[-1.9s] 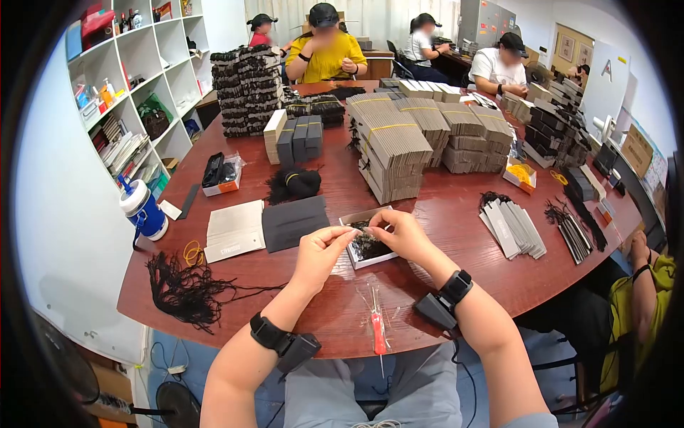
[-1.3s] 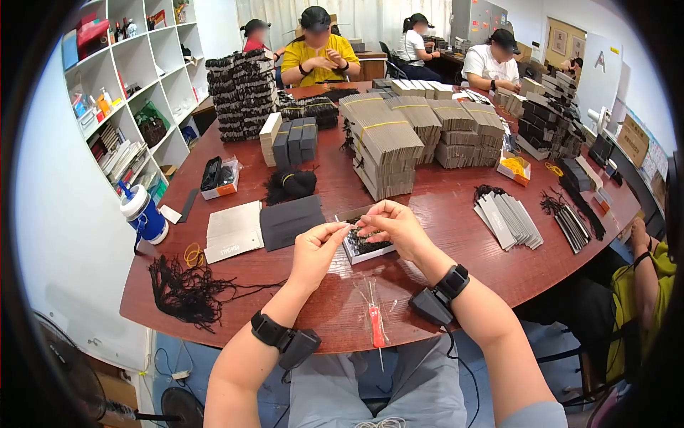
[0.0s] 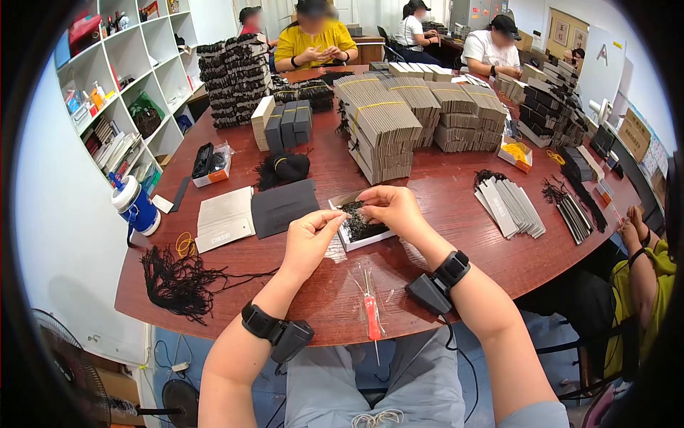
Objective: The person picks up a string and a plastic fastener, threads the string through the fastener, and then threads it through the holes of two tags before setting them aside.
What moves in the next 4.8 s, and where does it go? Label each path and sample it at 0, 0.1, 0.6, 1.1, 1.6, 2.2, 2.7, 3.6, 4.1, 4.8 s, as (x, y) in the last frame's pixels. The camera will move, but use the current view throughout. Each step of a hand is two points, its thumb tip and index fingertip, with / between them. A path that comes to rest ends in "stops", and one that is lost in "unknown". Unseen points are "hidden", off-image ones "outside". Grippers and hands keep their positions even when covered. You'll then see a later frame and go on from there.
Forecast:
black string loop: (347, 215) (348, 216) (347, 217) (346, 220) (346, 218) (344, 220) (323, 206) (334, 219) (331, 226) (345, 230)
small black fastener: (358, 210) (357, 210) (354, 214) (350, 219) (349, 219) (346, 222) (346, 221) (346, 220) (349, 212) (349, 215)
left hand: (340, 218)/(344, 215) (341, 220)/(345, 217) (341, 221)/(344, 219) (341, 223)/(343, 222) (339, 225)/(342, 215) (342, 226)/(344, 220) (315, 205)/(327, 200) (329, 213)/(338, 207) (327, 213)/(334, 205) (342, 226)/(349, 222)
right hand: (363, 210)/(361, 199) (363, 211)/(361, 198) (363, 213)/(357, 196) (359, 217)/(356, 196) (358, 218)/(356, 191) (353, 224)/(351, 195) (328, 268)/(312, 255) (355, 219)/(355, 216) (359, 208)/(358, 206) (360, 213)/(360, 210)

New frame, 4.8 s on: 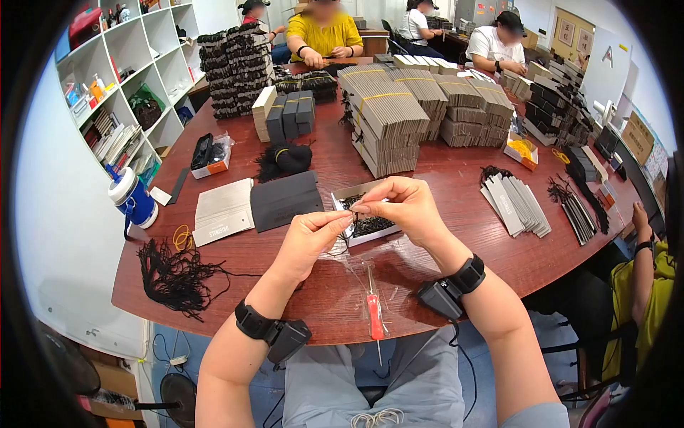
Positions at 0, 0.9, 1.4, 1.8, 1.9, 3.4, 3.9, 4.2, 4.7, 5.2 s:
black string loop: (348, 225) (361, 224) (349, 230) (352, 236) (355, 238) (336, 235) stops
left hand: (345, 221)/(353, 217) (357, 239)/(361, 231) (350, 228)/(351, 211) (350, 235)/(359, 237) (351, 233)/(358, 238) (340, 216)/(348, 217) (340, 214)/(353, 213) (338, 212)/(351, 211) (338, 213)/(350, 211) (341, 217)/(350, 211)
right hand: (366, 208)/(365, 204) (363, 198)/(357, 192) (355, 213)/(352, 204) (351, 216)/(350, 202) (350, 216)/(350, 204) (353, 219)/(345, 208) (356, 209)/(348, 206) (358, 209)/(348, 205) (359, 208)/(351, 193) (358, 210)/(349, 197)

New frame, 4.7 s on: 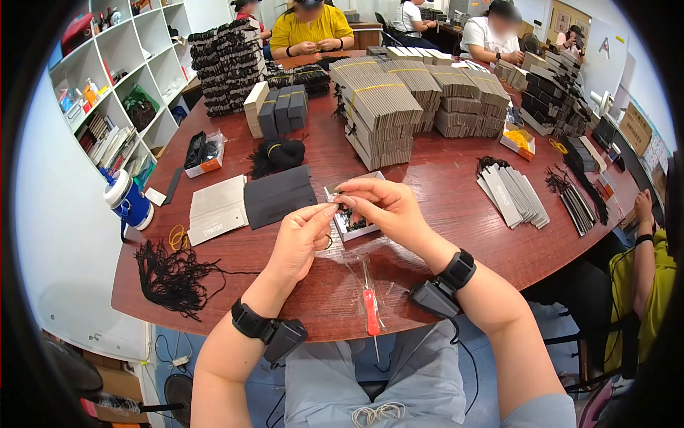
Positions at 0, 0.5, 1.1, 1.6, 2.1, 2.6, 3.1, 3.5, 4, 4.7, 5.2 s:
black string loop: (331, 227) (333, 226) (332, 215) (331, 206) (334, 205) (336, 210) (331, 202) (332, 204) (335, 201) stops
right hand: (351, 202)/(343, 187) (350, 204)/(341, 191) (351, 197)/(341, 203) (346, 206)/(344, 203) (349, 205)/(344, 201) (346, 210)/(342, 210) (348, 202)/(335, 201) (349, 201)/(337, 203) (351, 200)/(340, 201) stops

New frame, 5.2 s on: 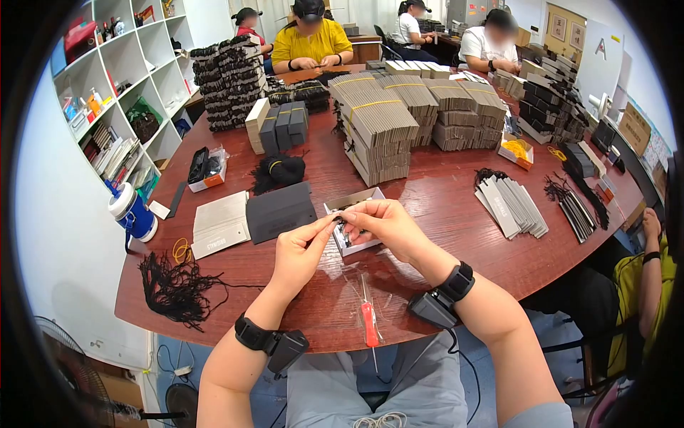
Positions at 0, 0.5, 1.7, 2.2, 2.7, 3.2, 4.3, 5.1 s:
black string loop: (337, 219) (337, 218) (332, 215) (338, 224) (339, 228) (339, 223) (330, 216) (315, 210)
small black fastener: (340, 216) (348, 205) (344, 205) (341, 223) (342, 226) (344, 221) (348, 215) (353, 202)
left hand: (330, 229)/(334, 214) (332, 229)/(336, 215) (325, 223)/(335, 219) (330, 229)/(342, 226) (334, 230)/(346, 235) (329, 228)/(337, 228) (318, 220)/(316, 228) (276, 202)/(286, 223)
right hand: (349, 213)/(341, 218) (356, 202)/(350, 204) (354, 208)/(353, 202) (342, 231)/(337, 214) (348, 231)/(343, 222) (351, 225)/(349, 217) (354, 217)/(355, 210) (363, 203)/(357, 202)

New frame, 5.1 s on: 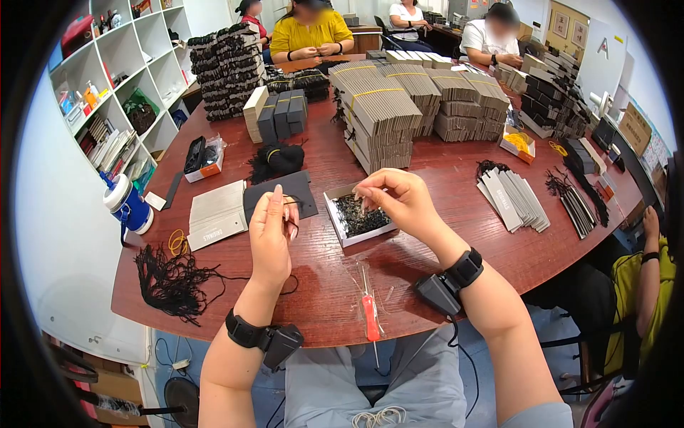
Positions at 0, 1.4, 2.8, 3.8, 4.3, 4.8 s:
black string loop: (315, 199) (365, 193) (389, 182) (384, 368) (446, 356) (459, 354)
small black fastener: (355, 192) (373, 182) (397, 171) (416, 376) (473, 348) hidden
light gray paper tag: (239, 207) (235, 209) (291, 209) (358, 392) (286, 283) (385, 411)
dark gray paper tag: (307, 194) (307, 194) (310, 202) (350, 388) (289, 288) hidden
left hand: (275, 191)/(285, 212) (218, 235)/(214, 215) (292, 221)/(288, 198) (356, 371)/(348, 341) (294, 281)/(281, 250) (380, 405)/(387, 382)
right hand: (365, 192)/(360, 191) (379, 179)/(375, 184) (404, 171)/(397, 174) (431, 384)/(426, 382) (475, 359)/(470, 354) (475, 357)/(470, 355)

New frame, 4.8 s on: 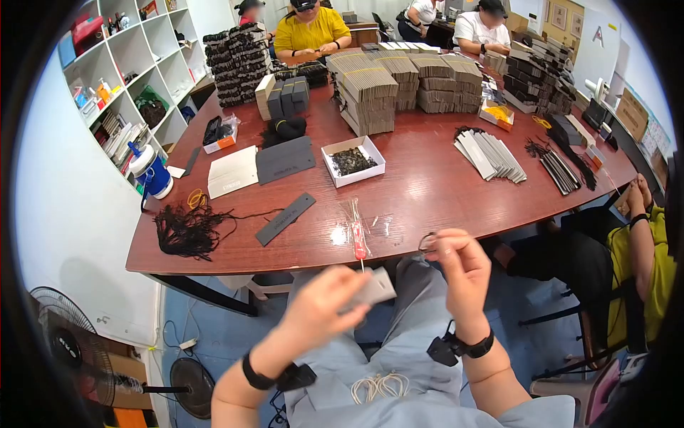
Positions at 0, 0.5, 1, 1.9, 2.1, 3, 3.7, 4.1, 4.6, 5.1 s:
black string loop: (426, 242) (397, 268) (375, 279) (401, 288) (394, 303) (371, 311) (389, 279) (388, 295) (326, 237) (462, 132)
small black fastener: hidden hidden hidden (423, 284) (404, 296) hidden (414, 242) hidden hidden hidden
light gray paper tag: (363, 293) (344, 297) (341, 280) (357, 296) (368, 314) (367, 325) (349, 332) (363, 342) (342, 276) (479, 154)
dark gray paper tag: hidden hidden hidden (359, 294) (362, 299) (377, 326) (351, 344) (367, 348) hidden hidden
left hand: (363, 306)/(367, 274) (358, 308)/(356, 284) (354, 287)/(353, 265) (360, 300)/(358, 294) (368, 316)/(370, 310) (367, 324)/(364, 316) (353, 329)/(350, 321) (362, 332)/(359, 328) (331, 276)/(326, 266) (313, 292)/(313, 283)
right hand: (442, 246)/(437, 244) (405, 273)/(403, 271) (397, 285)/(393, 283) (428, 281)/(424, 284) (410, 294)/(405, 297) (398, 283)/(382, 253) (427, 244)/(427, 239) (416, 238)/(412, 232) (369, 296)/(370, 299) (476, 166)/(489, 162)

